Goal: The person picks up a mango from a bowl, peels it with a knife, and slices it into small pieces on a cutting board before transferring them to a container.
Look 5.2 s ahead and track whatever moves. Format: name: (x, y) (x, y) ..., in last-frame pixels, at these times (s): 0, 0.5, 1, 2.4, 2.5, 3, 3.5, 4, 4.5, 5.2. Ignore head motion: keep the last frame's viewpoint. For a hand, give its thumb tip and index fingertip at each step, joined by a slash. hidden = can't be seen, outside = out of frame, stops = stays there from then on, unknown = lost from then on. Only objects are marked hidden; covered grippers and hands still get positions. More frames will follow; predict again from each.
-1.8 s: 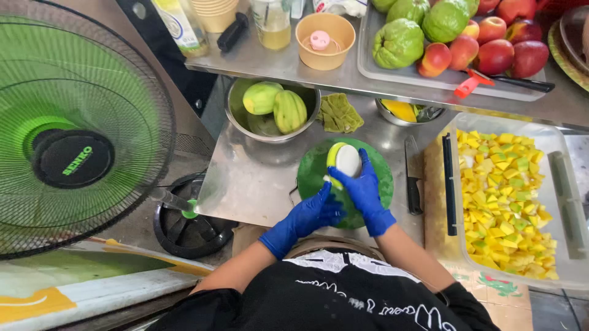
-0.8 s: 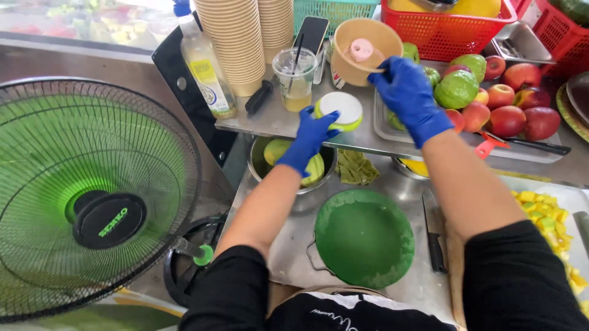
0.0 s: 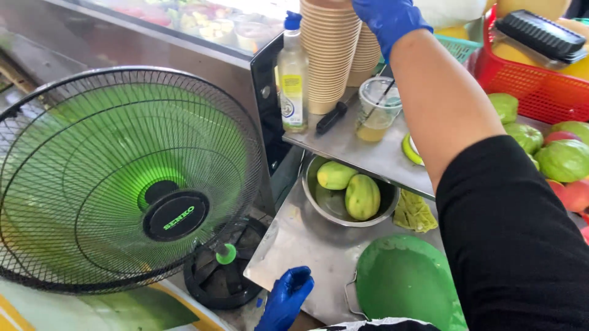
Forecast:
large steel mixing bowl: (351, 191) (351, 191) (342, 189) (315, 198) stops
large peeled mango: (363, 197) (363, 197) (358, 198) (328, 218) (328, 217) (333, 210) (335, 209) (343, 183) (377, 267) (390, 259)
black-handled kitchen knife: outside outside outside outside outside outside outside outside outside (448, 263)
left hand: (312, 281)/(309, 269) (339, 229)/(333, 207) (333, 227)/(327, 221) (338, 223)/(318, 191) (338, 222)/(318, 190) (345, 203)/(328, 188) (336, 192)/(338, 196) (310, 171)/(342, 171) (345, 231)/(390, 236) (394, 260)/(380, 233)
right hand: (352, 28)/(362, 25) (403, 219)/(402, 195) (454, 325)/(475, 308) outside outside outside outside outside/(443, 325) outside/(432, 323) (400, 253)/(404, 251)

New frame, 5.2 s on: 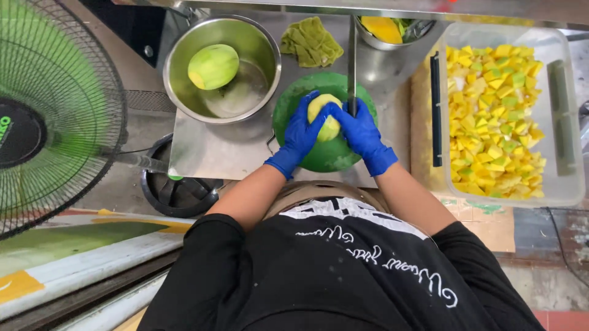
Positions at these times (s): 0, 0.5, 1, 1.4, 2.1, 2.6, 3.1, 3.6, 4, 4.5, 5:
large peeled mango: (325, 117) (327, 118) (325, 115) (325, 114) (332, 115) (330, 115) (326, 101) (331, 109) (332, 107) (318, 111) (314, 106)
black-handled kitchen knife: (352, 78) (364, 117) (350, 125) (344, 117) (348, 106) (343, 115) (334, 100) (339, 109) (340, 116) (326, 122) (321, 121)
left hand: (330, 118)/(314, 98) (332, 112)/(320, 93) (328, 107)/(314, 94) (331, 106)/(314, 94) (343, 107)/(326, 92) (336, 107)/(320, 93) (328, 88)/(313, 77) (338, 96)/(325, 87) (335, 96)/(323, 86) (313, 97)/(304, 89) (306, 86)/(305, 80)
right hand: (334, 108)/(341, 108) (364, 132)/(356, 142) (356, 147)/(365, 155) (349, 145)/(359, 148) (346, 121)/(351, 130) (342, 135)/(345, 146) (338, 122)/(346, 123) (342, 137)/(350, 138) (342, 141)/(349, 144) (327, 148)/(334, 148) (323, 144)/(331, 145)

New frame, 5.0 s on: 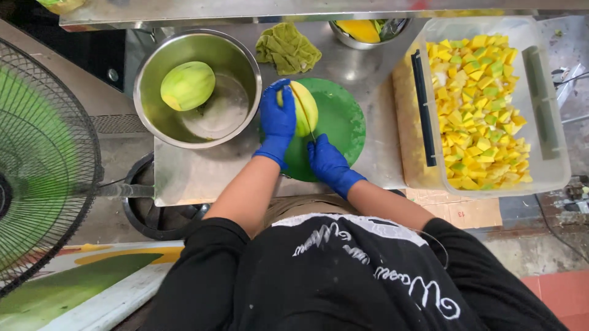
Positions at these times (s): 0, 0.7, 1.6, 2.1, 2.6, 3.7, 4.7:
large peeled mango: (298, 109) (310, 138) (295, 146) (281, 125) (287, 124) (280, 140) (282, 146)
black-handled kitchen knife: (306, 121) (319, 155) (337, 121) (311, 138) (304, 149) (298, 164) (305, 165)
left hand: (288, 88)/(286, 82) (319, 131)/(312, 120) (293, 165)/(305, 126) (256, 104)/(285, 99) (259, 101)/(290, 100) (238, 105)/(266, 105) (239, 118)/(259, 111)
right hand: (311, 145)/(319, 145) (318, 171)/(325, 171) (354, 142)/(339, 153) (343, 178)/(337, 187) (336, 179)/(336, 177) (323, 185)/(330, 189) (322, 182)/(328, 188)

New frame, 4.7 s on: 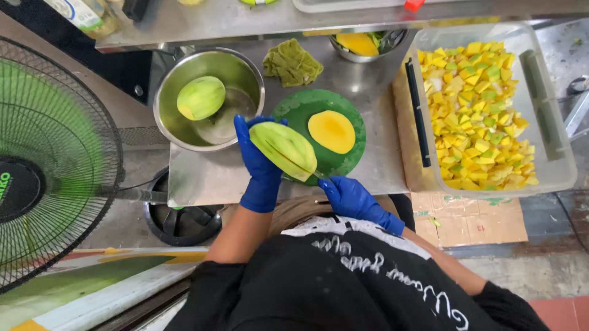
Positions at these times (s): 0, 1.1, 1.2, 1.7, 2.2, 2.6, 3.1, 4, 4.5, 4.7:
large peeled mango: (283, 150) (292, 140) (286, 133) (294, 134) (297, 129) (297, 130) (292, 153) (293, 148) (276, 174) (286, 155)
black-handled kitchen knife: (306, 168) (298, 148) (292, 143) (298, 139) (301, 133) (301, 137) (301, 165) (307, 151) (303, 153) (312, 123)
left hand: (242, 126)/(260, 119) (290, 134)/(276, 123) (283, 131)/(274, 121) (288, 129)/(279, 113) (288, 120)/(274, 111) (289, 118)/(276, 116) (285, 142)/(282, 147) (283, 127)/(283, 129) (259, 179)/(269, 165) (278, 179)/(281, 149)
right hand: (322, 183)/(328, 190) (307, 161)/(321, 183) (303, 159)/(315, 182) (307, 151)/(323, 172) (309, 144)/(318, 165) (310, 147)/(313, 165) (307, 169)/(314, 190) (310, 154)/(325, 176) (318, 166)/(321, 179) (305, 155)/(306, 140)

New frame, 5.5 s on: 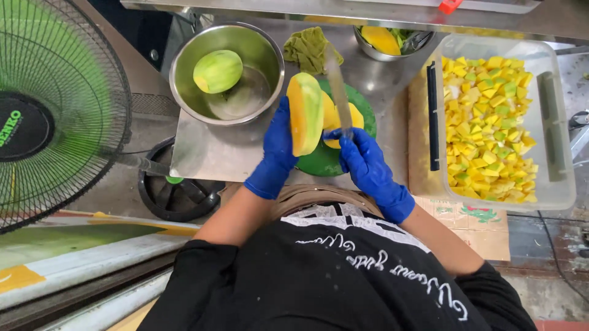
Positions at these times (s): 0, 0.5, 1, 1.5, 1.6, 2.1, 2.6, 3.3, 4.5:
large peeled mango: (306, 113) (293, 133) (281, 118) (301, 125) (306, 132) (298, 133) (307, 150) (308, 165) (294, 164)
black-handled kitchen knife: (340, 99) (308, 93) (311, 161) (293, 157) (296, 159) (300, 160) (284, 160) (289, 154) (298, 149)
left hand: (284, 104)/(299, 95) (276, 104)/(293, 103) (256, 101)/(277, 102) (273, 104)/(300, 102) (280, 108)/(306, 106) (278, 115)/(298, 115) (292, 122)/(311, 125) (303, 141)/(317, 149) (299, 171)/(306, 170)
right hand: (339, 142)/(332, 135) (311, 134)/(316, 133) (326, 181)/(340, 181) (309, 177)/(325, 173) (311, 179)/(327, 175) (315, 179)/(330, 173) (310, 181)/(324, 172) (317, 180)/(325, 174) (311, 156)/(324, 179)

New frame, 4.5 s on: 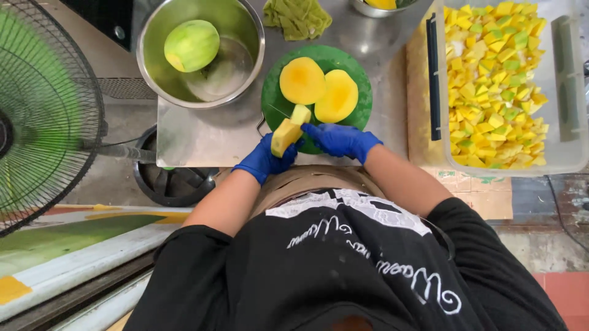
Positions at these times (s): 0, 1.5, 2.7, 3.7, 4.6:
large peeled mango: (288, 134) (268, 70) (296, 131) (257, 120) (237, 89)
black-handled kitchen knife: (291, 118) (308, 122) (285, 102) (306, 89) (310, 75)
left hand: (294, 141)/(301, 140) (242, 62)/(253, 49) (287, 104)/(303, 101) (241, 93)/(267, 81) (232, 64)/(251, 46)
right hand: (305, 125)/(321, 149) (328, 148)/(341, 146) (320, 132)/(329, 127) (317, 82)/(322, 105) (333, 122)/(327, 94)

